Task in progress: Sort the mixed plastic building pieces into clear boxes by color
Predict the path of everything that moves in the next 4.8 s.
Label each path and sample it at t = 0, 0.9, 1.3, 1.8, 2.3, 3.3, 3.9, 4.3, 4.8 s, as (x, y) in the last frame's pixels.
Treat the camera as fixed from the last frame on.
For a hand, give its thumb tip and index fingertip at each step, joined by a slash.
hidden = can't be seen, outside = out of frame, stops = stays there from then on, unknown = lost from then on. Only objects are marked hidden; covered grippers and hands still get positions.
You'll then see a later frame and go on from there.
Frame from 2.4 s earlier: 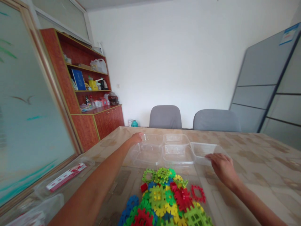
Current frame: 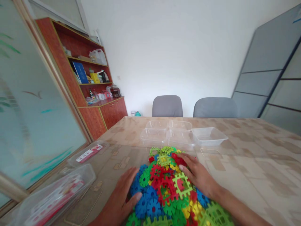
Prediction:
pile of colorful building pieces: (167, 190) (173, 193) (171, 194) (173, 196) (170, 188) (175, 194) (176, 191) (171, 191) (170, 191)
stack of red building pieces: hidden hidden hidden hidden hidden hidden (165, 189) (170, 182) (168, 183)
left hand: (138, 190)/(138, 167) (152, 167)/(156, 158) (148, 164)/(153, 158) (157, 223)/(165, 189) outside/(174, 216) (159, 182)/(164, 177) (166, 191)/(173, 174) (163, 189)/(167, 169) (158, 186)/(167, 162)
right hand: (180, 166)/(176, 156) (198, 169)/(192, 162) (197, 168)/(188, 164) (187, 182)/(178, 177) (190, 214)/(180, 205) (200, 175)/(195, 176) (193, 177)/(186, 173) (183, 185)/(176, 168) (181, 199)/(170, 170)

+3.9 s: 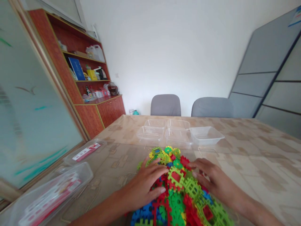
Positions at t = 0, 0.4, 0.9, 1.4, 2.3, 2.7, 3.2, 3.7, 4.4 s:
pile of colorful building pieces: (173, 188) (169, 189) (168, 189) (164, 186) (161, 183) (162, 182) (163, 182) (166, 177) (168, 177)
stack of red building pieces: (162, 187) (168, 180) (166, 181) (159, 185) (154, 177) (155, 180) (159, 177) (159, 181) (155, 179)
left hand: (163, 189)/(170, 172) (161, 187)/(164, 168) (156, 184)/(165, 161) (147, 190)/(156, 165) (152, 172)/(157, 163) (152, 192)/(157, 165) (154, 183)/(157, 158) (158, 199)/(160, 163) (154, 188)/(162, 162)
right hand: (190, 175)/(184, 171) (181, 183)/(173, 166) (179, 196)/(168, 169) (173, 199)/(165, 179) (174, 169)/(175, 175) (172, 195)/(167, 170) (169, 189)/(167, 165) (174, 170)/(168, 163) (191, 144)/(183, 143)

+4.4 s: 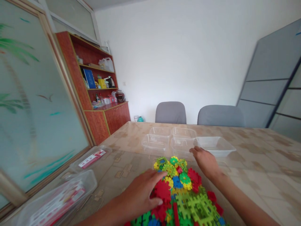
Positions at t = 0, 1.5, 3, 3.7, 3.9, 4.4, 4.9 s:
stack of red building pieces: (161, 193) (165, 202) (155, 147) (140, 130) (144, 132) (155, 139) (157, 147)
left hand: (160, 204)/(168, 174) outside/(176, 187) (154, 153)/(158, 148) (141, 129)/(144, 128) (144, 133)/(147, 131) (159, 141)/(159, 140) (146, 162)/(152, 156)
right hand: (199, 155)/(190, 154) (208, 159)/(201, 157) (210, 157)/(204, 155) (181, 155)/(173, 150) (163, 151)/(161, 147) (166, 152)/(166, 149) (198, 177)/(191, 171)

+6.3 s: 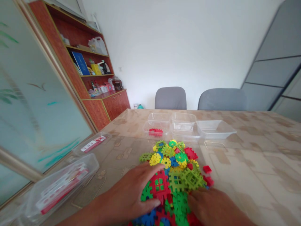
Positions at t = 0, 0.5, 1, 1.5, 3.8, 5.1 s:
red window building piece: (160, 185) (158, 186) (158, 180) (157, 183) (155, 130) (155, 130)
left hand: (156, 205)/(165, 168) (154, 200)/(164, 170) (157, 206)/(164, 164) (158, 208)/(161, 166) (160, 224)/(160, 207) (160, 196)/(164, 166)
right hand: (196, 220)/(193, 214) (179, 190)/(177, 188) unknown

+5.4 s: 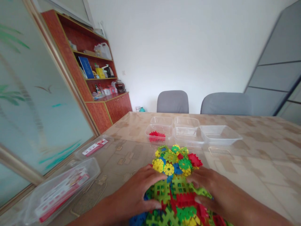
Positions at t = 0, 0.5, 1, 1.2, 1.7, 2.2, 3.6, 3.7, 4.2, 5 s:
red square building piece: (186, 200) (188, 202) (187, 194) (191, 181) (195, 157) (203, 161) (189, 162) (188, 162) (162, 125) (161, 136)
left hand: (162, 212)/(168, 180) (155, 191)/(162, 161) (158, 192)/(164, 168) (160, 193)/(166, 175) (174, 164)/(179, 155) (201, 170)/(199, 156) (189, 166)/(190, 160) (188, 166)/(190, 162) (163, 126)/(162, 125) (150, 167)/(154, 167)
right hand: (201, 196)/(188, 189) (197, 200)/(188, 195) (196, 194)/(194, 196) (196, 181)/(200, 188) (202, 158)/(201, 161) (211, 162)/(212, 165) (193, 168)/(192, 165) (192, 169)/(192, 166) (197, 163)/(194, 165) (199, 175)/(196, 179)

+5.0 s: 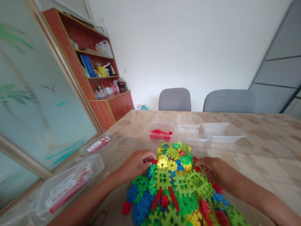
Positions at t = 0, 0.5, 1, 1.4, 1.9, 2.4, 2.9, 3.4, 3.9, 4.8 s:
bunch of narrow red building pieces: (165, 199) (165, 199) (163, 204) (168, 204) (170, 208) (170, 211) (164, 122) (163, 128) (163, 133) (163, 133)
small red block: (218, 188) (218, 188) (218, 188) (218, 188) (218, 188) (218, 188) (218, 188) (218, 188) (216, 185) (216, 172)
left hand: (152, 163)/(156, 163) (149, 188)/(161, 190) outside/(165, 208) (169, 212)/(164, 201) outside/(178, 205) (165, 214)/(172, 213) (169, 127)/(170, 123) (173, 141)/(174, 139) (170, 153)/(178, 155) (181, 154)/(185, 152)
right hand: (201, 171)/(197, 175) (202, 173)/(196, 174) (204, 180)/(197, 180) (203, 181)/(197, 180) (203, 181)/(197, 181) (204, 181)/(198, 182) (201, 173)/(197, 175) (214, 168)/(207, 169) (222, 191)/(204, 184) (213, 171)/(216, 178)

